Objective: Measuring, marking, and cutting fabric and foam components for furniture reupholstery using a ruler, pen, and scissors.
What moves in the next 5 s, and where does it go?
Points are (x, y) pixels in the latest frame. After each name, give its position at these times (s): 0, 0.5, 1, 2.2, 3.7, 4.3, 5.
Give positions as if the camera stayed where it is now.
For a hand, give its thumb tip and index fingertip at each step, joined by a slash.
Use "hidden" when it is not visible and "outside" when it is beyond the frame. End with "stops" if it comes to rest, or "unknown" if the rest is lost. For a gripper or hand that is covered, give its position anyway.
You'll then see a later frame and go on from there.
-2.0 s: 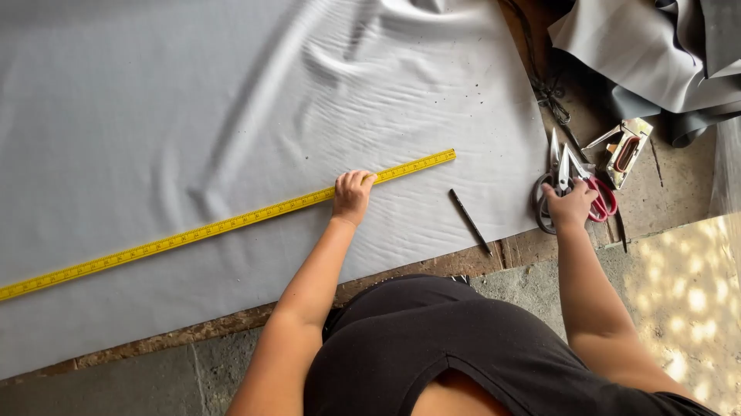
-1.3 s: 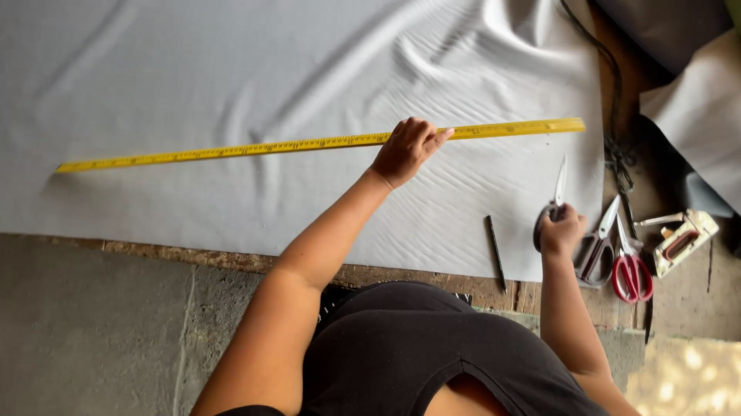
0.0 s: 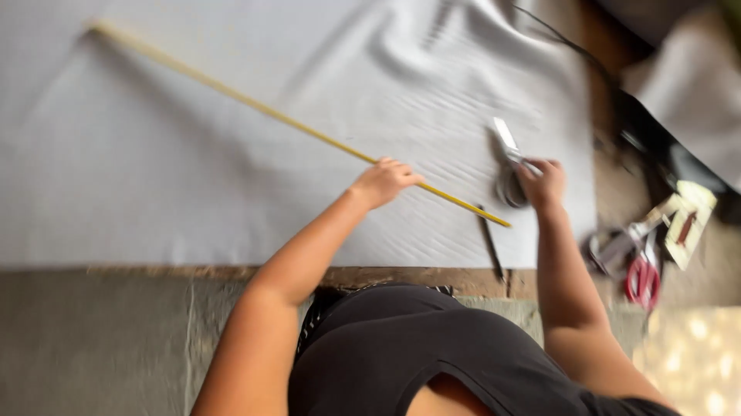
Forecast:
long yellow ruler: (310, 131) (406, 43) (452, 51) stops
dark gray two-humped template with star cutout: hidden outside outside outside hidden (197, 129) (152, 172)
left hand: (408, 178)/(422, 181) (485, 142)/(497, 143) (384, 167)/(389, 154) (383, 166)/(385, 150) (400, 154)/(398, 143) (138, 168)/(143, 169) (122, 219)/(130, 223)
right hand: (517, 165)/(527, 158) (497, 173)/(500, 158) outside (709, 72)/(696, 75) (734, 10)/outside (266, 173)/(258, 178) (495, 250)/(503, 254)

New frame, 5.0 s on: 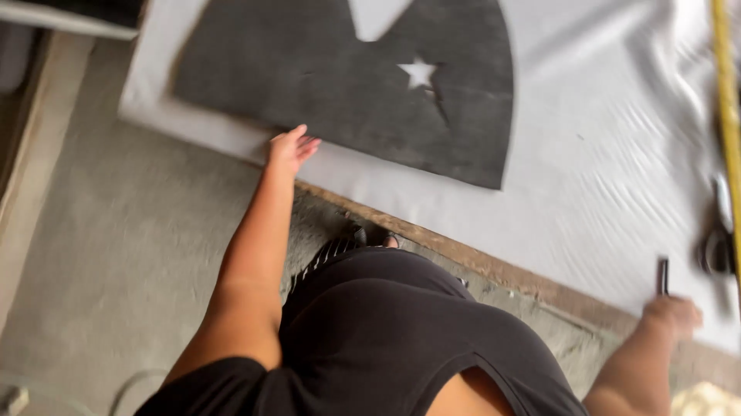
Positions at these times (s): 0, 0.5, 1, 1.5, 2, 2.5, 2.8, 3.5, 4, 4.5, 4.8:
thin black pen: (663, 289) (531, 180) (513, 180) (495, 131) outside outside outside (489, 183) (471, 187) (470, 195) (471, 196)
dark gray two-humped template with star cutout: (353, 87) (367, 94) (370, 78) (322, 89) (327, 89) (339, 64) (343, 62) (332, 53) (325, 65) (326, 71) (333, 74)
large light gray fabric sheet: (567, 127) (567, 127) (567, 127) (567, 127) (567, 127) outside outside (535, 132) (514, 155) (509, 151) (498, 144)
left hand: (307, 125)/(306, 130) (215, 87)/(213, 99) (169, 83)/(170, 85) (134, 94)/(131, 96) (158, 96)/(144, 108) (146, 59)/(134, 66) (158, 42)/(147, 49) (143, 35)/(130, 34) (145, 47)/(127, 40) (135, 45)/(134, 43) (141, 48)/(143, 49)
right hand: (661, 300)/(664, 306) (517, 170)/(517, 185) (493, 159)/(519, 179) (489, 128)/(489, 135) outside outside outside (473, 160)/(490, 182) (449, 171)/(463, 183) (454, 179)/(461, 188) (456, 181)/(463, 189)

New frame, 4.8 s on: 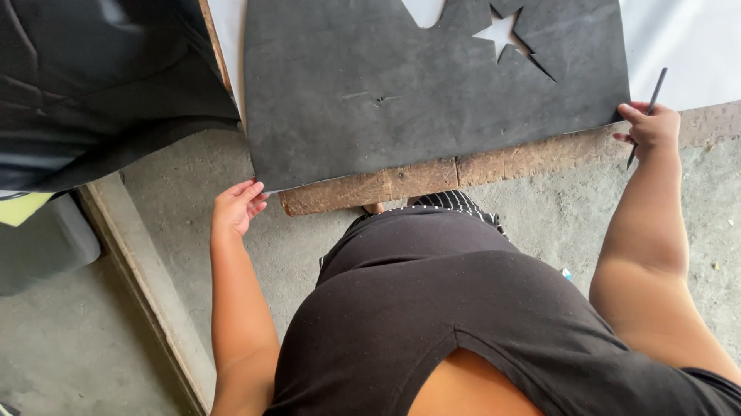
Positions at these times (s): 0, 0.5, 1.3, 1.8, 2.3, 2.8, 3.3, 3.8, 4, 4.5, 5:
thin black pen: (650, 110) (652, 106) (650, 108) (653, 106) (658, 102) outside (214, 81) (191, 67) (206, 61) (206, 102) (201, 55)
dark gray two-humped template with star cutout: (431, 83) (429, 87) (430, 85) (430, 88) (432, 90) (417, 73) stops
large light gray fabric sheet: (685, 46) (669, 53) (695, 52) (696, 49) (701, 39) outside stops
left hand: (261, 185)/(256, 182) (261, 185)/(261, 187) (261, 189)/(261, 191) (262, 189)/(263, 192) (263, 188)/(266, 195) (327, 96)/(300, 78) (330, 95)/(302, 76) (330, 94)/(306, 78) (332, 94)/(298, 71) (338, 97)/(297, 71) (329, 95)/(297, 72)
right hand: (617, 103)/(626, 105) (618, 103)/(625, 104) (620, 102)/(626, 101) (618, 108)/(626, 105) (618, 110)/(629, 108) outside (213, 99)/(230, 112) (185, 77)/(203, 79) (175, 51)/(180, 56) (204, 117)/(229, 130) (194, 60)/(226, 85)

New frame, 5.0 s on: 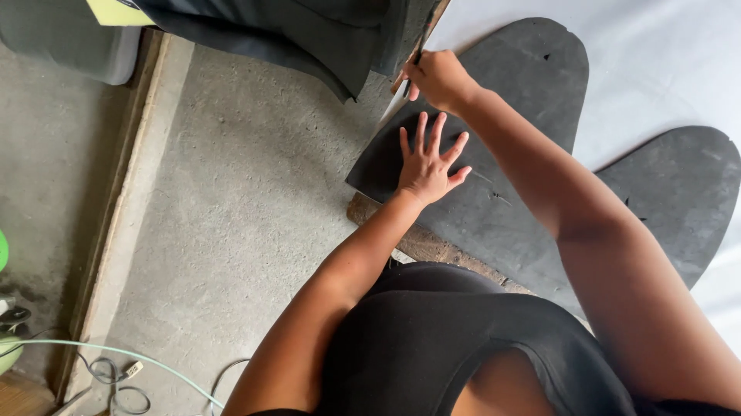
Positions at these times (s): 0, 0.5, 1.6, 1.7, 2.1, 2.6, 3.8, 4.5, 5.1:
thin black pen: (415, 64) (495, 8) outside (608, 4) (619, 4) (631, 37) (623, 184) (731, 107) outside
left hand: (470, 167)/(467, 134) (473, 166)/(469, 132) (470, 166)/(468, 133) (470, 166)/(468, 132) (470, 166)/(468, 133) (470, 166)/(468, 133) (552, 251)/(575, 217) stops
right hand: (408, 63)/(409, 98) (487, 8)/(486, 28) outside/(588, 13) (594, 6)/(578, 22) (602, 7)/(585, 20) (615, 36)/(599, 44) (602, 178)/(598, 182) (715, 107)/(709, 119) outside

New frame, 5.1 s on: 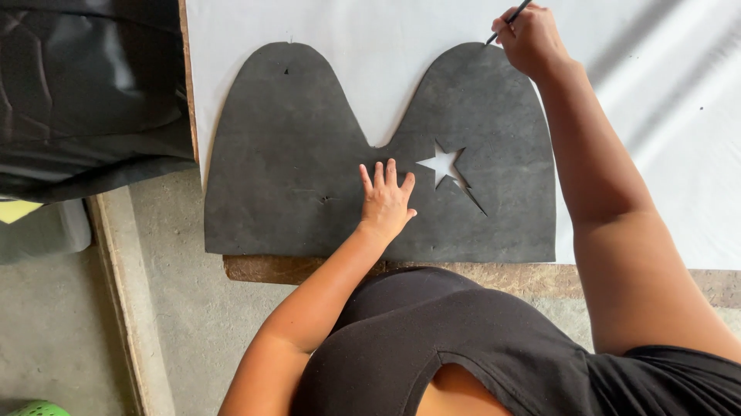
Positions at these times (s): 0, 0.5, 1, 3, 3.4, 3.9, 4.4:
thin black pen: (511, 20) (517, 18) (574, 99) hidden (653, 108) (529, 41) (526, 32)
dark gray two-humped template with star cutout: (379, 191) (379, 191) (379, 191) outside (738, 86) stops
left hand: (414, 212)/(410, 174) (415, 212)/(411, 173) (414, 216)/(409, 174) (315, 158)/(307, 143) (291, 181)/(270, 179) (296, 177)/(273, 174) (296, 176)/(272, 174)
right hand: (497, 21)/(498, 33) (500, 21)/(497, 32) (554, 91)/(552, 99) outside (674, 77)/(628, 77) (496, 21)/(497, 46) (499, 18)/(501, 40)

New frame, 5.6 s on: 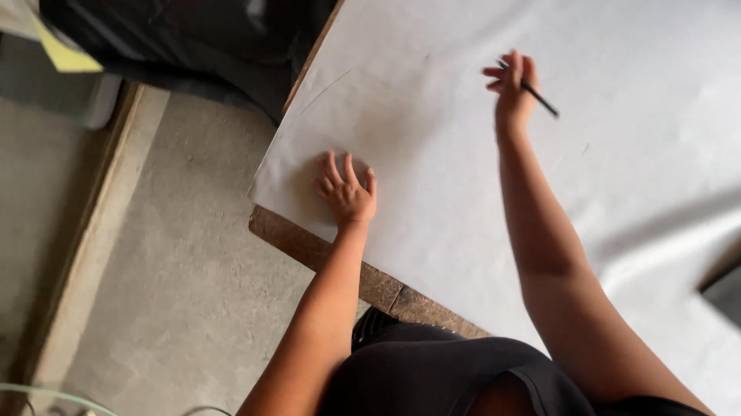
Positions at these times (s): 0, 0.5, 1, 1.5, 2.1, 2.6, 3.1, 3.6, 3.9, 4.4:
thin black pen: (528, 88) (699, 338) outside outside outside outside outside hidden hidden hidden
dark gray two-humped template with star cutout: (726, 295) (726, 295) outside outside outside hidden hidden hidden hidden hidden
large light gray fabric sheet: (567, 156) (567, 156) (567, 156) (567, 156) (567, 156) (567, 156) (567, 156) (567, 156) (525, 229) (520, 234)
left hand: (368, 170)/(348, 156) (392, 189)/(386, 181) (567, 375)/(583, 373) (570, 374)/(585, 365) (545, 365)/(556, 359) (524, 358)/(530, 348) (529, 360)/(527, 353) (525, 351)/(537, 342) (530, 349)/(547, 340) (551, 352)/(550, 356)
right hand: (517, 53)/(505, 58) (683, 336)/(688, 333) outside outside outside outside outside outside (562, 412)/(534, 407) (544, 387)/(530, 384)

